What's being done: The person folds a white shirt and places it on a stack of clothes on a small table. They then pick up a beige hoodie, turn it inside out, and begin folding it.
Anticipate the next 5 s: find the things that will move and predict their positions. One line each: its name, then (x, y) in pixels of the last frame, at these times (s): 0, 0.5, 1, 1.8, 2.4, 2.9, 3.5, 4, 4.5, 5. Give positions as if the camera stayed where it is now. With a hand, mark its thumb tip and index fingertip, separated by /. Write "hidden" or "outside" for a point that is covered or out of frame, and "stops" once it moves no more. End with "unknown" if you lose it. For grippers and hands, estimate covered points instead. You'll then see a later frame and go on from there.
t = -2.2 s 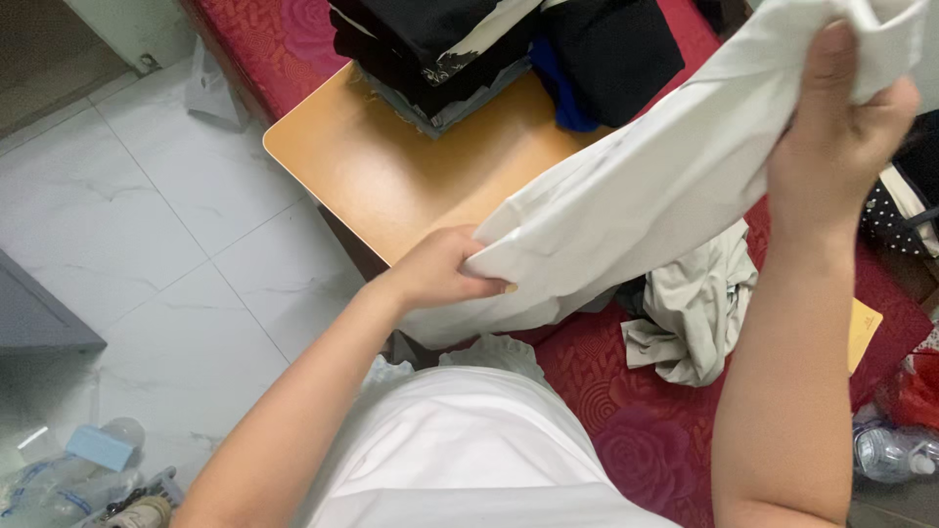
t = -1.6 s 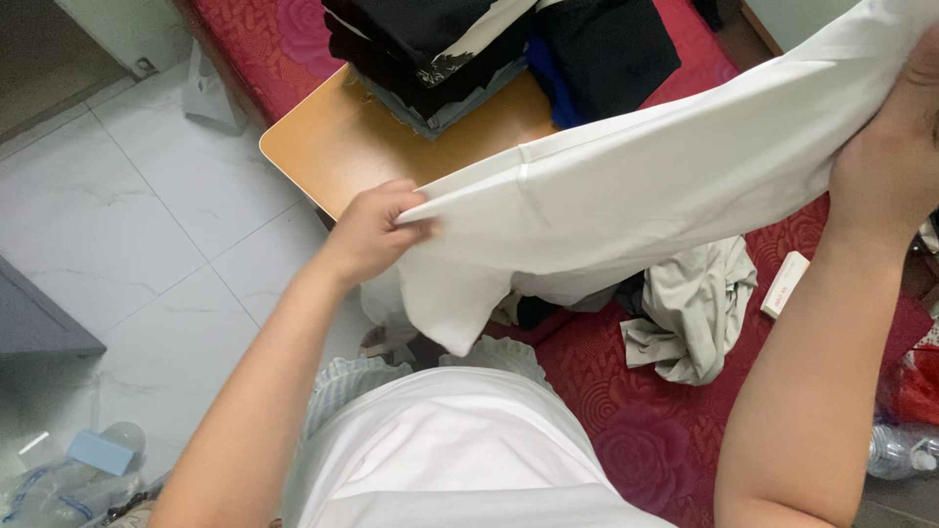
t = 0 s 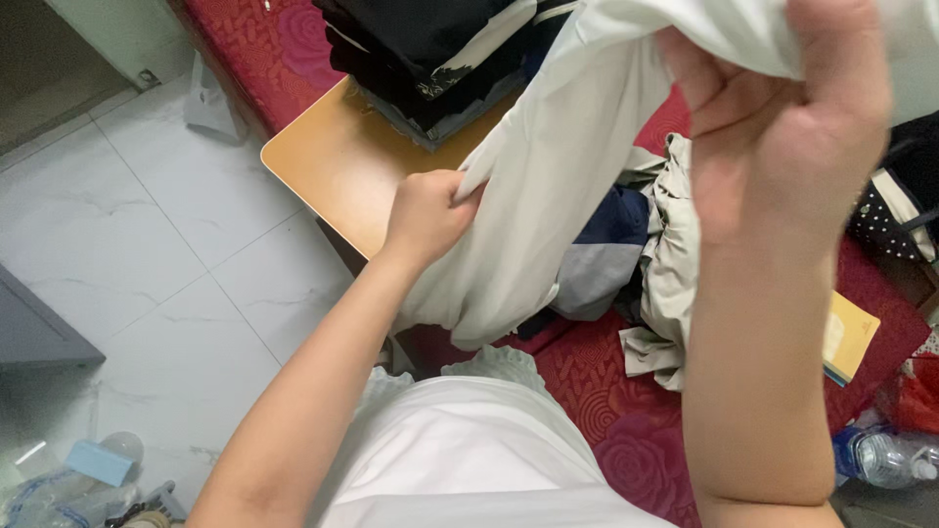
white shirt: (558, 161) (528, 166) (548, 164) (454, 127) (440, 136) (477, 142) (492, 150) (513, 138) (489, 176) (453, 192)
left hand: (478, 192)/(479, 193) (435, 156)/(533, 158) (499, 130)/(523, 115) (381, 34)/(387, 23) (413, 40)/(408, 29) (431, 96)/(444, 72) (455, 149)/(497, 96) (452, 171)/(498, 113) (435, 184)/(464, 146) (391, 133)/(445, 97)

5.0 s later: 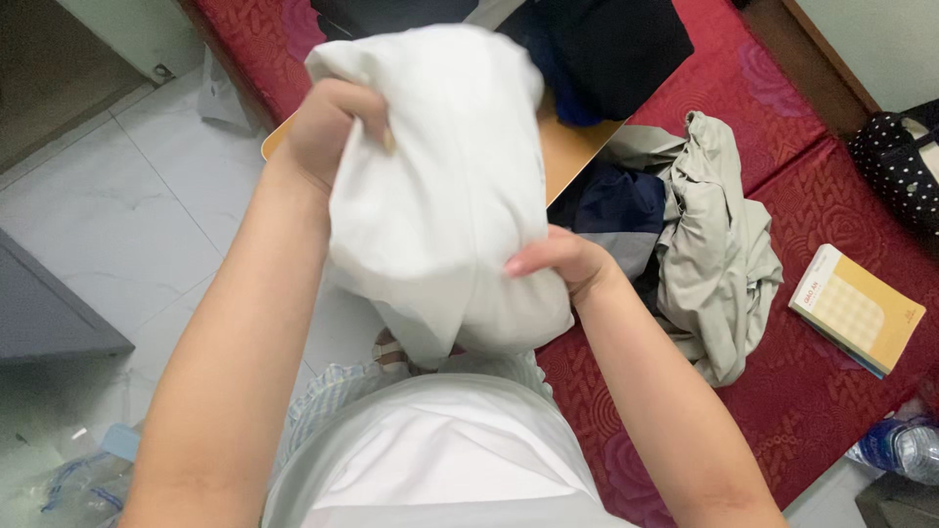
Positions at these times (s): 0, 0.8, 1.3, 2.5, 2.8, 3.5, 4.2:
white shirt: (448, 191) (480, 179) (500, 238) (433, 246) (431, 250) (440, 236) (446, 238)
left hand: (377, 132)/(433, 91) (424, 194)/(470, 147) (412, 233)/(450, 179) (391, 214)/(399, 197) (381, 215)/(398, 190) (400, 259)/(426, 240) (388, 243)/(380, 227)
right hand: (524, 281)/(479, 243) (642, 72)/(568, 62) (585, 124)/(535, 143) (497, 231)/(469, 219) (469, 237)/(504, 179) (502, 179)/(509, 191) (355, 245)/(348, 212)

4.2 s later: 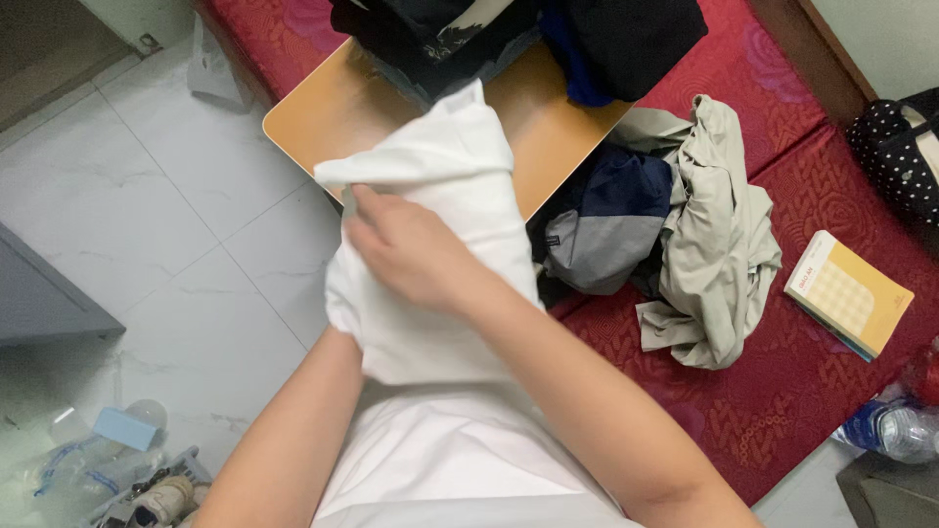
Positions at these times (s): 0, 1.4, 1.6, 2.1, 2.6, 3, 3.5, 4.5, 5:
white shirt: (448, 220) (440, 202) (423, 197) (415, 186) (423, 201) (429, 238) (431, 197) (463, 215) (476, 226)
left hand: (386, 224)/(377, 208) (421, 208)/(454, 196) (410, 210)/(441, 191) (328, 204)/(398, 172) (376, 196)/(408, 179) (390, 227)/(424, 212) (397, 224)/(419, 201) (432, 240)/(441, 226) (424, 228)/(413, 203)
right hand: (359, 224)/(351, 189) (412, 274)/(465, 169) (452, 222)/(432, 164) (390, 243)/(381, 197) (492, 136)/(506, 97) (549, 107)/(533, 109) (508, 175)/(472, 183) (531, 207)/(506, 201) (517, 235)/(502, 218)

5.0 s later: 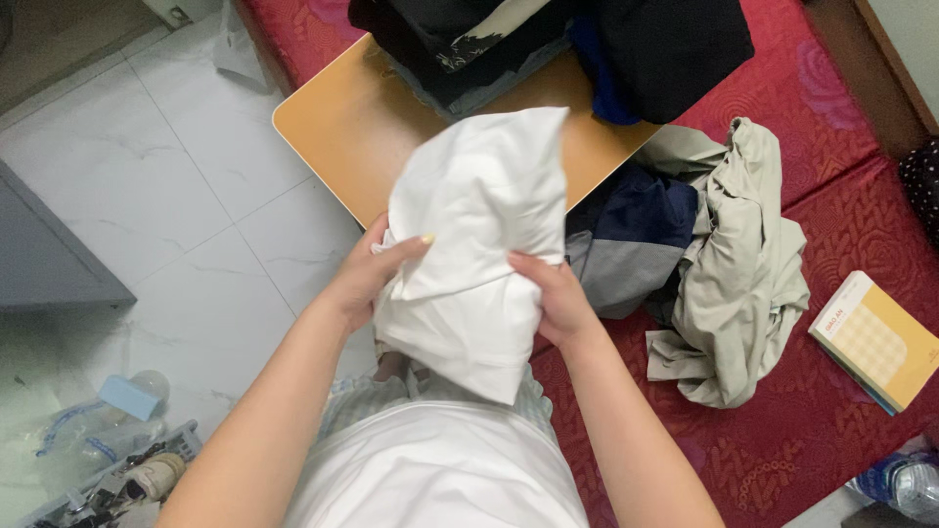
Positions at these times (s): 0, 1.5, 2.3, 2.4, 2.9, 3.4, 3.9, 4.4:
white shirt: (472, 242) outside outside outside outside outside outside outside
left hand: (417, 241)/(410, 211) outside (488, 10)/outside (488, 0)/outside outside outside (526, 22)/outside (560, 117)/(596, 70)
right hand: (514, 256)/(502, 234) (535, 38)/(521, 17) outside outside outside outside (598, 242)/(635, 232) (609, 240)/(673, 201)

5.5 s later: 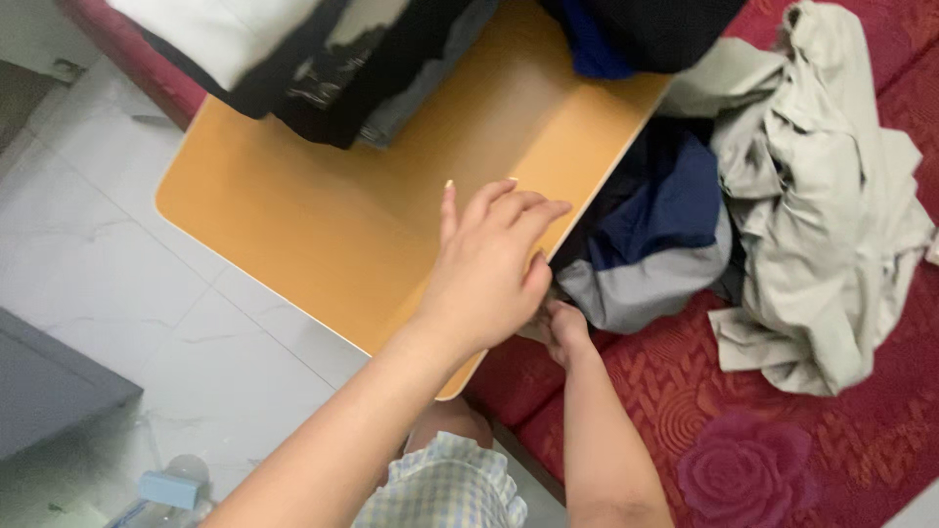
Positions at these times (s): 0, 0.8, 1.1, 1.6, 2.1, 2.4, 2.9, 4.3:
beige hoodie: (537, 326) (473, 373) (464, 321) (488, 336) (390, 378) (330, 361) outside outside
left hand: (535, 260)/(561, 208) (492, 289)/(516, 248) (415, 263)/(451, 236) (357, 298)/(352, 285) (405, 371)/(358, 263) (99, 282)/(134, 264) (413, 446)/(354, 325) (93, 371)/(118, 166)
right hand: (547, 302)/(537, 299) (533, 452)/(509, 411) (553, 348)/(488, 321) (597, 284)/(527, 226) (471, 293)/(451, 261) (622, 270)/(618, 228) (428, 320)/(422, 272) (397, 275)/(486, 164)

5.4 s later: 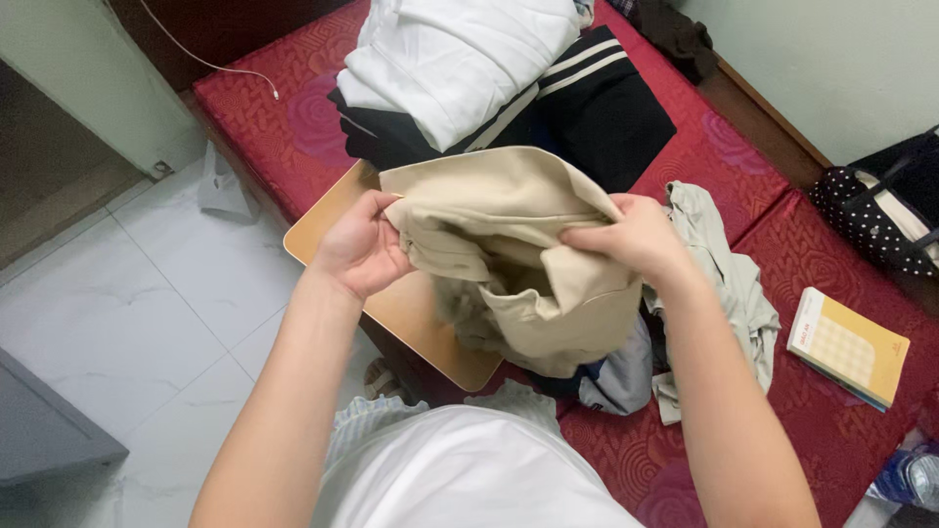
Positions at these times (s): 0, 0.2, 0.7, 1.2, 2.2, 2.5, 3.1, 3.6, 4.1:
beige hoodie: (514, 257) (466, 242) (504, 256) (517, 262) (479, 275) (514, 285) (493, 249) (479, 200) (552, 170)
left hand: (398, 195)/(439, 194) (393, 191)/(436, 186) (424, 250)/(421, 219) (404, 228)/(456, 217) (378, 223)/(416, 211) (460, 242)/(498, 256) (404, 243)/(454, 225) (356, 217)/(407, 184) (461, 263)/(458, 246)
right hand: (573, 235)/(579, 213) (555, 255)/(577, 226) (595, 233)/(547, 210) (622, 236)/(576, 192) (559, 247)/(507, 229) (560, 239)/(509, 212) (565, 242)/(527, 229) (572, 247)/(544, 220) (658, 225)/(652, 171)

